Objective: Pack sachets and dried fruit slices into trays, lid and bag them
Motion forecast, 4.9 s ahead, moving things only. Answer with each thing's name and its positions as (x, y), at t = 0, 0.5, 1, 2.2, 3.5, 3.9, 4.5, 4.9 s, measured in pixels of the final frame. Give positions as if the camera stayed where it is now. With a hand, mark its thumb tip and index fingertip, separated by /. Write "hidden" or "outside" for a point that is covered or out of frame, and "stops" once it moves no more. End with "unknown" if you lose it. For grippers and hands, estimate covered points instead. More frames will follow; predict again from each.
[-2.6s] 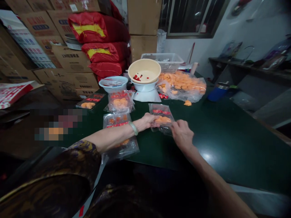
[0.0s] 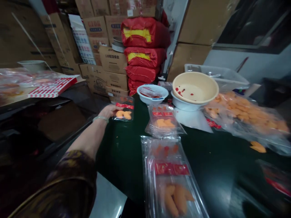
clear tray of dried fruit and sachets: (123, 109) (243, 185) (261, 216) outside stops
clear plastic bag: hidden hidden hidden (198, 120) (259, 180) (279, 184) outside outside
left hand: (126, 107)/(123, 109) (240, 178)/(229, 167) (263, 186)/(238, 171) (198, 124)/(196, 124) (287, 207)/(271, 205) (265, 210)/(267, 213) outside outside

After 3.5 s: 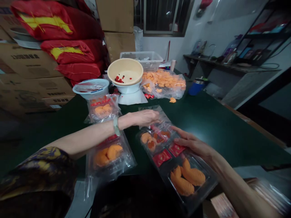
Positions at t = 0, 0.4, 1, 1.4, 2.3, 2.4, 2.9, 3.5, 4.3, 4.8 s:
clear tray of dried fruit and sachets: (176, 162) (177, 165) (199, 165) (195, 149) (190, 139) (190, 132) (189, 131) (178, 120) (207, 127) (207, 127)
clear tray of dried fruit and sachets: (149, 139) (149, 139) (149, 139) (149, 139) (149, 139) (149, 139) (149, 139) (149, 139) (155, 133) (162, 131)
clear plastic bag: (156, 117) (163, 114) (194, 123) (192, 121) (191, 123) (190, 121) (190, 121) (178, 120) (207, 128) (207, 128)
left hand: (159, 123)/(155, 126) (155, 131)/(157, 131) (172, 132)/(180, 131) (178, 138)/(189, 135) (183, 134)/(188, 136) (186, 136)/(192, 137) (181, 134)/(186, 134) (192, 140)/(194, 140) (156, 130)/(154, 124) (142, 109)/(143, 109)
right hand: (174, 139)/(169, 127) (179, 145)/(175, 129) (215, 153)/(213, 139) (207, 140)/(209, 138) (193, 155)/(194, 145) (191, 148)/(193, 140) (189, 146)/(191, 135) (193, 136)/(192, 140) (177, 141)/(179, 136) (167, 124)/(168, 125)

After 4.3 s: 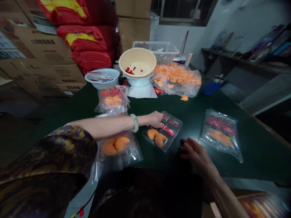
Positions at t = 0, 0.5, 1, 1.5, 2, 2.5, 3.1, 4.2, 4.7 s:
clear tray of dried fruit and sachets: (163, 131) (171, 127) (173, 128) (180, 146) (207, 199) (208, 199) (212, 197) (189, 161) (185, 150)
clear plastic bag: hidden hidden (146, 91) (161, 105) (183, 121) (197, 126) (203, 162) (179, 132) (179, 131)
left hand: (164, 128)/(163, 122) (152, 104)/(152, 104) (147, 93)/(143, 93) (165, 115)/(160, 114) (182, 142)/(191, 147) (175, 139)/(174, 139) (177, 140)/(174, 144) (168, 107)/(164, 110) (176, 126)/(175, 125)
right hand: (187, 142)/(188, 137) (177, 123)/(178, 124) (179, 123)/(179, 126) (182, 135)/(178, 133) (206, 173)/(199, 161) (212, 176)/(203, 157) (220, 180)/(215, 162) (194, 148)/(200, 149) (193, 142)/(196, 136)

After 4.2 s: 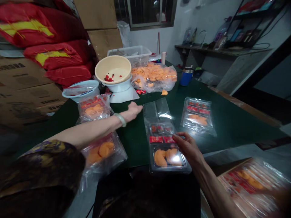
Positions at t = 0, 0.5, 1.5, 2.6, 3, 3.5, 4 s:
clear tray of dried fruit and sachets: (198, 115) (198, 115) (198, 115) (198, 115) (198, 116) (197, 117) (135, 134)
clear tray of dried fruit and sachets: (165, 147) (163, 138) (151, 112) (149, 109) (199, 106) (199, 111) (130, 125)
clear plastic bag: (198, 117) (198, 117) (198, 117) (198, 117) (198, 117) (197, 118) (137, 141)
clear plastic bag: (160, 124) (159, 123) (151, 112) (149, 111) (198, 110) (198, 113) (132, 134)
left hand: (147, 104)/(144, 108) (156, 119)/(156, 119) (154, 119)/(152, 124) (147, 108)/(145, 111) (191, 105)/(191, 107) (199, 110)/(196, 111) (119, 125)/(120, 126)
right hand: (172, 135)/(179, 134) (170, 130)/(174, 124) (156, 120)/(159, 122) (149, 119)/(149, 123) (234, 116)/(234, 115) unknown

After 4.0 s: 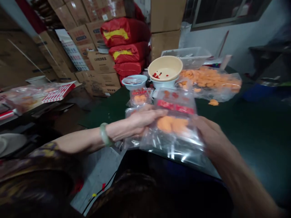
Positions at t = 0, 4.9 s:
pile of bagged fruit trays: (140, 97) (141, 108)
left hand: (167, 113)/(166, 114) (132, 96)/(143, 100)
right hand: (191, 118)/(186, 122) (130, 129)/(128, 133)

